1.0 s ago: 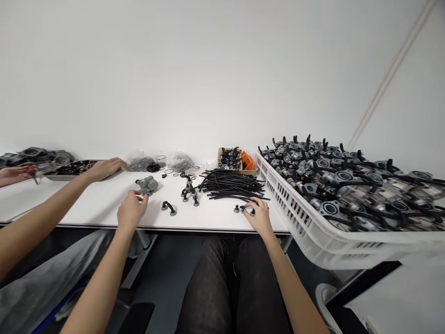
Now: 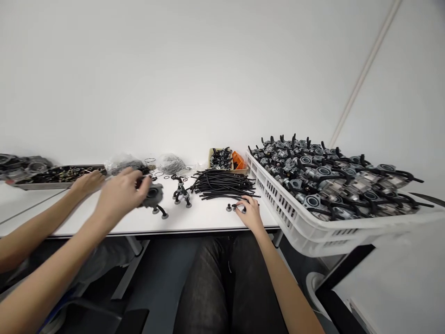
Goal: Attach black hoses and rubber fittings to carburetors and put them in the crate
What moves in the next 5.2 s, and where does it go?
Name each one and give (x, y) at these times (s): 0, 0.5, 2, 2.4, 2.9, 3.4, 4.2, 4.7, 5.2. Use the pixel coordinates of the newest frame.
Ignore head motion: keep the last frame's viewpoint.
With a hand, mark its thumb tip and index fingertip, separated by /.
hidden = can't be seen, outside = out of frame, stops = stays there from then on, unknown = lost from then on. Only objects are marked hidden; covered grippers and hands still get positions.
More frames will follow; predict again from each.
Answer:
grey metal carburetor: (150, 195) (222, 208) (222, 200) (223, 203) stops
metal cap with black rubber elbow: (240, 207) (240, 207) (237, 195) stops
left hand: (152, 180)/(146, 186) (221, 199)/(218, 203) (231, 210)/(220, 194) stops
right hand: (238, 208)/(236, 205) (238, 208)/(235, 205) (235, 194)/(235, 192) (237, 196)/(237, 195) (236, 197)/(236, 194) (235, 196)/(235, 196) (233, 198)/(232, 195) stops

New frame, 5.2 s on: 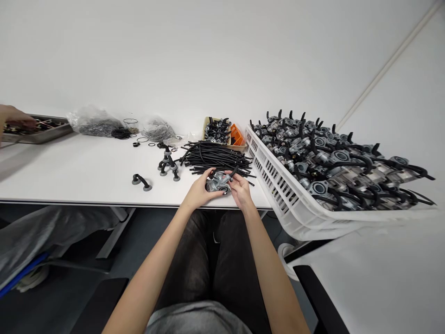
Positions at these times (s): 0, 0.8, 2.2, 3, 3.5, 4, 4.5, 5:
right hand: (227, 179)/(227, 172) (227, 179)/(227, 175) (230, 177)/(234, 180) (229, 176)/(229, 172) stops

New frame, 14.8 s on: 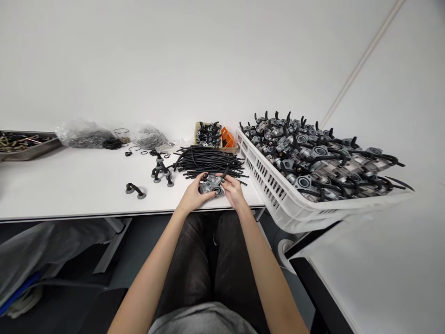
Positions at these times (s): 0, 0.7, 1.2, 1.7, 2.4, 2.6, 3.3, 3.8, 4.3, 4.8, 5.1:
grey metal carburetor: (210, 186) (210, 186) (210, 186) (211, 187) (211, 186) (211, 186) (211, 186) (207, 186) (198, 184) (189, 180) (192, 182)
metal cap with black rubber elbow: (223, 175) (224, 176) (224, 177) (224, 179) (226, 178) (227, 178) (225, 177) (219, 176) (197, 167) (181, 164) (190, 164)
left hand: (215, 192)/(209, 174) (215, 192)/(209, 173) (215, 193)/(209, 173) (216, 194)/(210, 173) (216, 193)/(209, 173) (216, 194)/(210, 174) (216, 192)/(209, 174) (214, 191)/(208, 180) (199, 180)/(197, 177) (183, 169)/(192, 172) (181, 169)/(198, 176)
right hand: (220, 180)/(219, 176) (220, 180)/(218, 177) (219, 180)/(217, 176) (218, 181)/(217, 179) (224, 177)/(220, 173) (225, 177)/(225, 174) (227, 176)/(224, 172) (224, 179)/(218, 171) (227, 178)/(220, 169) (233, 166)/(230, 163) (225, 152)/(226, 150)

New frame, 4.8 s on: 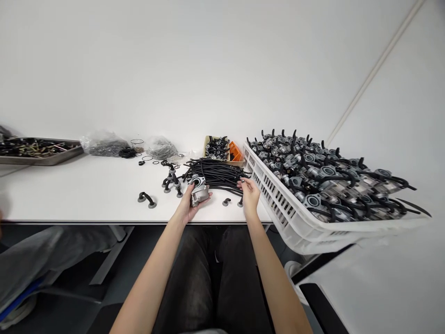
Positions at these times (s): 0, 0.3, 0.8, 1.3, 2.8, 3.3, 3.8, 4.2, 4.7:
grey metal carburetor: (200, 191) (202, 193) (205, 195) (203, 194) (204, 196) (205, 198) (208, 201) (209, 203) (205, 206)
metal cap with black rubber elbow: (193, 175) (201, 176) (206, 178) (200, 177) (206, 180) (207, 181) (210, 183) (212, 185) (208, 187)
black rubber hose: hidden (223, 168) (223, 163) (253, 146) (233, 216) (235, 220) (240, 193) (231, 192) (219, 187)
left hand: (195, 180)/(203, 184) (193, 180)/(208, 187) (198, 183)/(209, 189) (198, 184)/(202, 187) (208, 188)/(205, 185) (210, 190)/(205, 186) (209, 195)/(208, 189) (208, 198)/(210, 190) (197, 189)/(212, 193)
right hand: (242, 179)/(239, 176) (234, 166)/(234, 164) (231, 164)/(232, 162) (249, 160)/(250, 151) (219, 208)/(219, 210) (216, 208)/(217, 209) (220, 202)/(224, 203) (218, 202)/(224, 195) (215, 208)/(222, 197)

